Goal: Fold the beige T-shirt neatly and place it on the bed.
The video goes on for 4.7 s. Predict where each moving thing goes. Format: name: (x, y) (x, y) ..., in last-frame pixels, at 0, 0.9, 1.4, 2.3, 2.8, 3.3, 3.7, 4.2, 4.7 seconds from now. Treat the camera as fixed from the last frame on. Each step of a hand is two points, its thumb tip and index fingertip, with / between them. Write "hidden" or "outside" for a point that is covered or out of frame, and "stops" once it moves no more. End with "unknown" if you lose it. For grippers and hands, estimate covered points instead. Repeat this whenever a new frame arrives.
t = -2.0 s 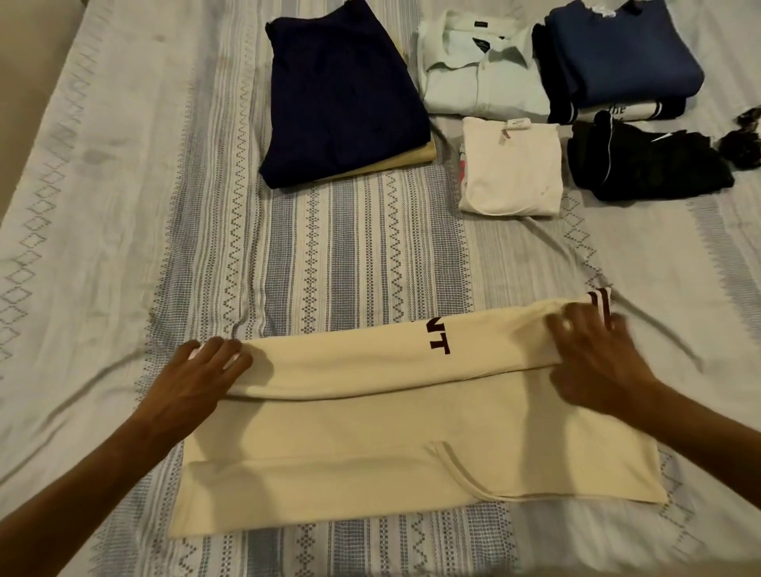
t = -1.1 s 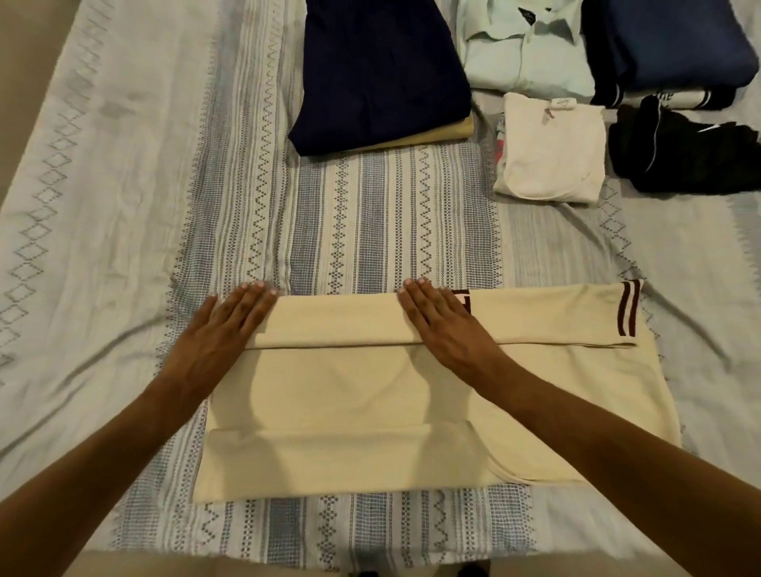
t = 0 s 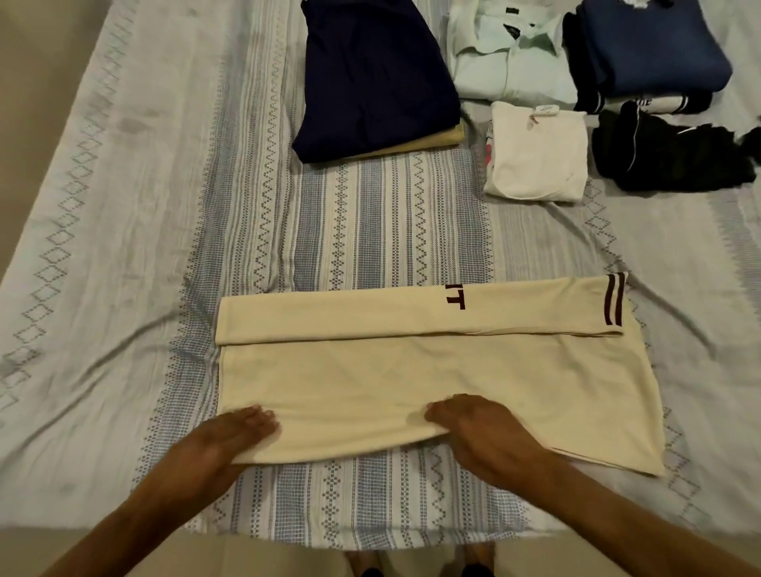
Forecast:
cream T-shirt with maroon stripes: (434, 371) (424, 340) (434, 340) (421, 336) (435, 338) (486, 328) (505, 333) (516, 329) (510, 334)
left hand: (241, 454)/(276, 425) (258, 337)/(249, 357) (243, 333)/(238, 345) (246, 336)/(220, 348) (259, 329)/(236, 334) (403, 295)/(389, 279) (479, 334)/(467, 324) (492, 316)/(469, 307) (387, 313)/(372, 333)
right hand: (453, 429)/(428, 417) (574, 405)/(554, 377) (627, 341)/(616, 342) (625, 318)/(645, 312) (336, 351)/(352, 308) (421, 300)/(389, 305) (481, 286)/(453, 304) (474, 310)/(460, 319) (479, 314)/(472, 316)

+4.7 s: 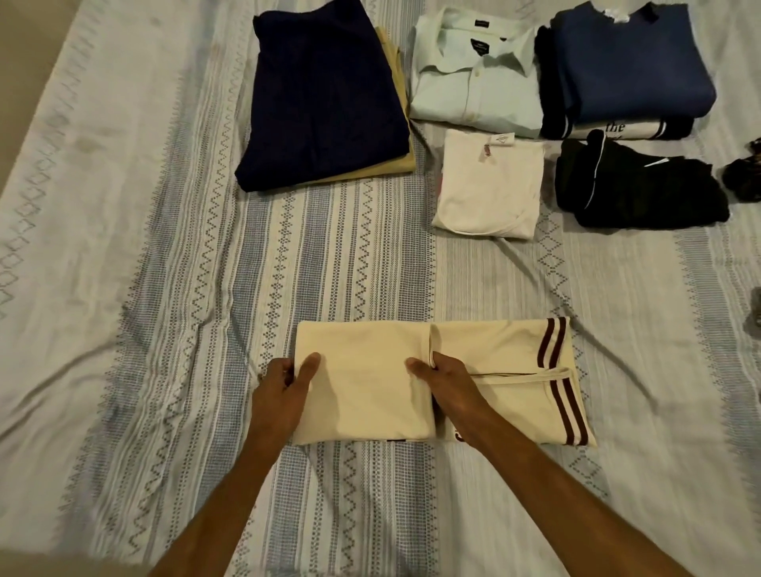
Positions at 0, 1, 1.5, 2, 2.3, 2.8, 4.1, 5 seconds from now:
cream T-shirt with maroon stripes: (438, 382) (432, 380) (488, 379) (494, 380) (502, 380) (492, 382) (468, 457) (622, 334)
left hand: (312, 356)/(302, 371) (312, 358)/(309, 371) (465, 344)/(447, 347) (579, 348)/(552, 351) (506, 338)/(482, 323) (476, 364)/(466, 357) (470, 488)/(425, 416) (714, 352)/(628, 283)
right hand: (409, 358)/(405, 358) (392, 363)/(414, 349) (452, 350)/(424, 358) (568, 344)/(539, 352) (567, 355)/(566, 354) (558, 350)/(562, 355) (567, 444)/(523, 436) (745, 302)/(710, 293)

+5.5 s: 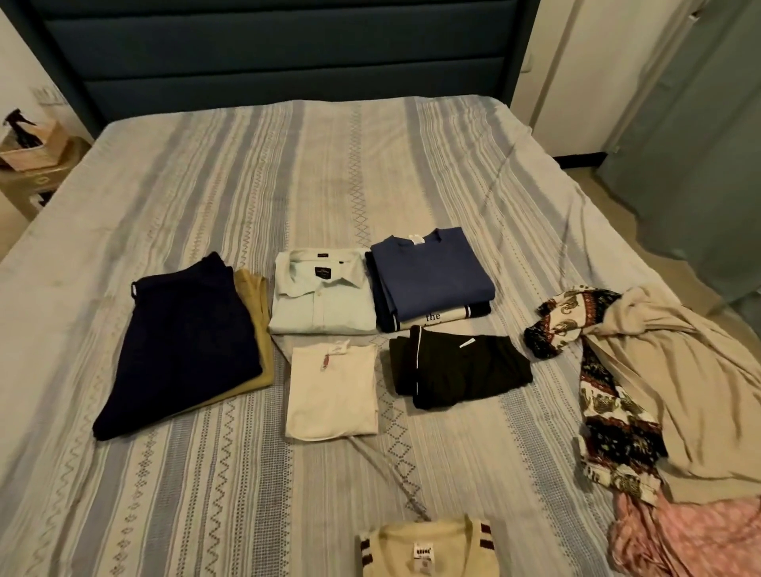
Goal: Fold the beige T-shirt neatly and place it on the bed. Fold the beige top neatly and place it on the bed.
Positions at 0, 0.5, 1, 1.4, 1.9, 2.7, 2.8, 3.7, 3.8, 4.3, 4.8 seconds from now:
cream T-shirt with maroon stripes: (429, 494) (434, 452) (438, 415) (447, 260) (445, 271) stops
plain beige top: (684, 393) (684, 393) (684, 393) (684, 393) (684, 393) (684, 393) (684, 393) (693, 387) (689, 383) (675, 400) (707, 383)
elephant-print pants: (606, 399) (606, 399) (606, 399) (606, 399) (606, 399) (606, 399) (606, 399) (595, 400) (590, 397) (598, 506) (551, 516)

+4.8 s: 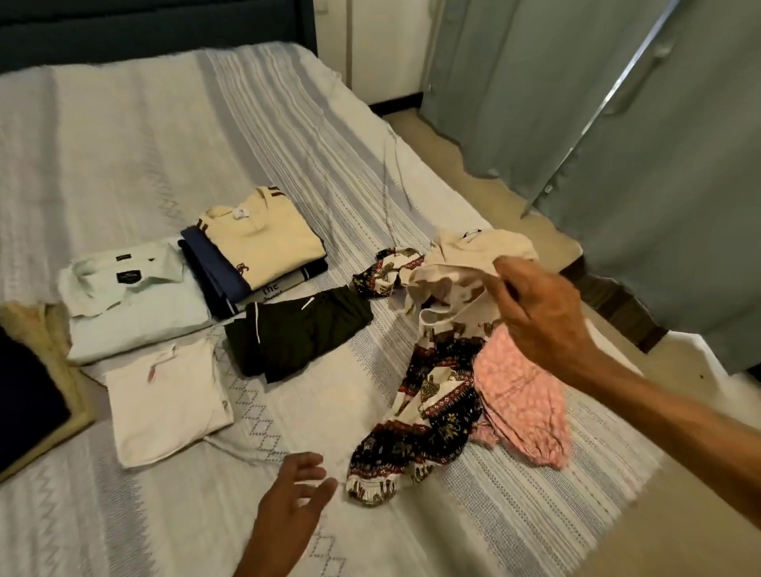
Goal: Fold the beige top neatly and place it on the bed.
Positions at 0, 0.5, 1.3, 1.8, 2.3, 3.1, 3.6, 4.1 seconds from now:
plain beige top: (470, 276) (580, 182) outside hidden hidden hidden hidden hidden

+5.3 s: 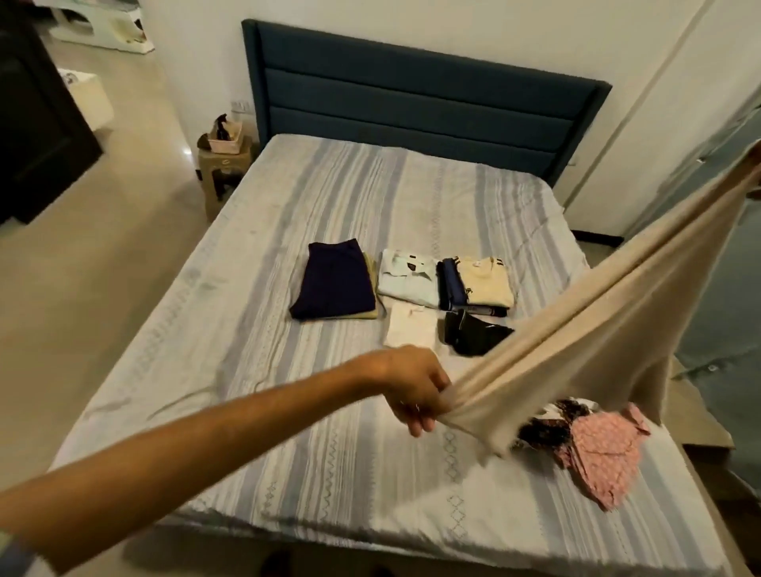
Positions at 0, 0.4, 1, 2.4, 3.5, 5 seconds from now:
plain beige top: hidden hidden (236, 392) (294, 405) (291, 400) (288, 403)

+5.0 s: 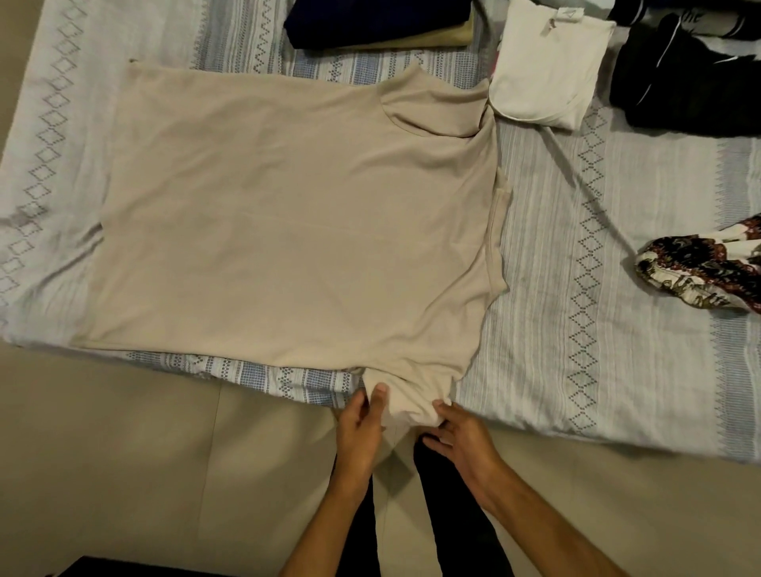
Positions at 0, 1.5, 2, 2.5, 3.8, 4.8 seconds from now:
plain beige top: (297, 226) (291, 240) (292, 193) (324, 169) (312, 197) (271, 197)
left hand: (385, 387)/(388, 392) (335, 375)/(324, 394) (369, 131)/(365, 131) (420, 77)/(397, 64) (270, 88)/(271, 69) (114, 84)/(113, 75)
right hand: (436, 402)/(426, 402) (447, 363)/(448, 371) (465, 126)/(468, 122) (437, 87)/(456, 74) (448, 95)/(482, 61) (477, 104)/(479, 100)

